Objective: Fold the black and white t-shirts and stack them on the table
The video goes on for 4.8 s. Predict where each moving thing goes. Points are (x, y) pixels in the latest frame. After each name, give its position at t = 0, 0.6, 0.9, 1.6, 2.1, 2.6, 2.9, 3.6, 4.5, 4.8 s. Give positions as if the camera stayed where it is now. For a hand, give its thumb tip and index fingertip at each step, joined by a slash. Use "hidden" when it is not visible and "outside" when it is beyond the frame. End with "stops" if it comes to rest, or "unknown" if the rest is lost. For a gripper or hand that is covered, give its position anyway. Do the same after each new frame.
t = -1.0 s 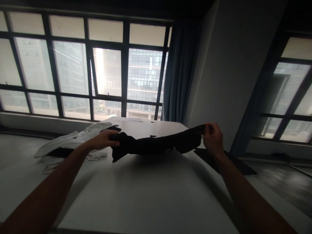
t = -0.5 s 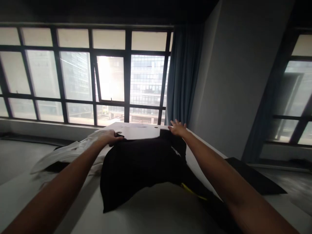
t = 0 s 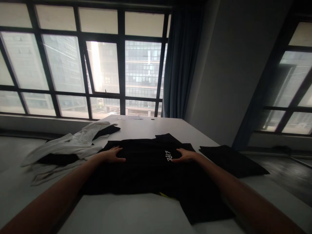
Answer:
black t-shirt with white and yellow print: (149, 168) (148, 154) (151, 155) (151, 156) (151, 156) (154, 162) stops
left hand: (125, 161)/(122, 149) (130, 148)/(127, 141) (113, 162)/(115, 157) (103, 170)/(105, 167) (106, 157)/(105, 156) (104, 157)/(103, 158) (109, 158)/(109, 151) (105, 167)/(106, 158) (103, 170)/(104, 163) (114, 161)/(114, 155)
right hand: (171, 162)/(176, 149) (172, 148)/(175, 142) (188, 159)/(185, 157) (203, 177)/(193, 166) (195, 179)/(181, 171) (196, 161)/(193, 162) (191, 161)/(192, 155) (209, 171)/(201, 159) unknown

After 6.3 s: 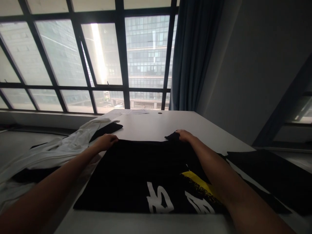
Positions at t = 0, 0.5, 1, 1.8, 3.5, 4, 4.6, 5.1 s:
black t-shirt with white and yellow print: (149, 174) (156, 170) (160, 178) (160, 178) (158, 162) (176, 181) (178, 188) (178, 186)
left hand: (117, 141)/(118, 141) (113, 139)/(117, 138) (105, 161)/(110, 159) (118, 177)/(122, 164) (143, 197)/(146, 199) (158, 227)/(170, 213) (155, 217)/(159, 216) (159, 184)/(157, 172)
right hand: (180, 138)/(175, 132) (196, 134)/(193, 130) (222, 194)/(209, 171) (206, 189)/(212, 175) (174, 148)/(173, 143) (218, 196)/(197, 178) (216, 219)/(207, 214) (204, 176)/(204, 177)

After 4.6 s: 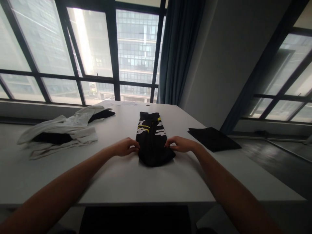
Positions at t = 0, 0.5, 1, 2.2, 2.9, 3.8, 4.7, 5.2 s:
black t-shirt with white and yellow print: (152, 138) (153, 139) (152, 138) (151, 137) (154, 137) (153, 139) (148, 140) (146, 141)
left hand: (139, 150)/(141, 152) (141, 134)/(141, 133) (139, 137)/(142, 127) (146, 155)/(147, 142) (140, 146)/(139, 149) (137, 128)/(139, 133) (147, 145)/(146, 137) (140, 142)/(137, 134)
right hand: (170, 150)/(166, 150) (168, 133)/(168, 135) (164, 139)/(162, 133) (156, 143)/(157, 137) (171, 144)/(163, 145) (169, 124)/(164, 127) (151, 140)/(151, 134) (149, 144)/(148, 137)

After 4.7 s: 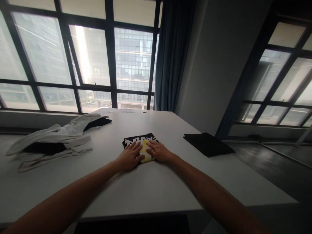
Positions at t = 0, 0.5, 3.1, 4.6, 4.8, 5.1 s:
black t-shirt with white and yellow print: (143, 148) (141, 149) (186, 129) stops
white t-shirt: (59, 135) (59, 135) (59, 135) (115, 141) (118, 139) (131, 136)
left hand: (142, 153)/(142, 145) (136, 149)/(133, 142) (121, 143)/(121, 143) (111, 147)/(115, 143) (114, 144)/(119, 142) (126, 159)/(132, 155)

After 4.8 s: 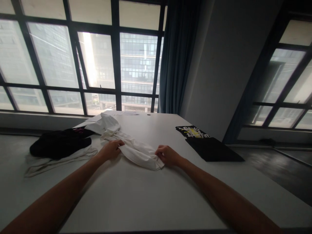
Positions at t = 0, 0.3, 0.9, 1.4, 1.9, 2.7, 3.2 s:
white t-shirt: (124, 143) (138, 141) (143, 147) (145, 154) (149, 161) (146, 161) (142, 147)
left hand: (120, 149)/(124, 146) (133, 165)/(139, 161) (129, 149)/(130, 150) (142, 166)/(143, 168) (113, 151)/(110, 149) (120, 148)/(120, 146) (125, 122)/(120, 121)
right hand: (160, 154)/(156, 156) (187, 138)/(184, 136) (175, 150)/(184, 144) (183, 138)/(182, 138) (180, 149)/(180, 142) (183, 139)/(179, 138) (168, 129)/(170, 125)

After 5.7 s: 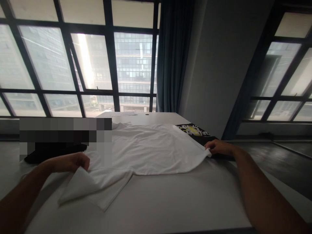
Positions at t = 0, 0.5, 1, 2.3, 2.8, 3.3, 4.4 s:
white t-shirt: (141, 151) (142, 141) (142, 143) (146, 153) (146, 149) stops
left hand: (83, 176)/(83, 174) (100, 146)/(95, 147) (92, 154)/(94, 147) (100, 150)/(97, 153) (97, 156)/(97, 147) unknown
right hand: (207, 154)/(207, 154) (193, 138)/(196, 144) (194, 137)/(193, 137) (200, 146)/(199, 145) (199, 148)/(195, 144) (197, 147)/(192, 143) (195, 140)/(193, 140)

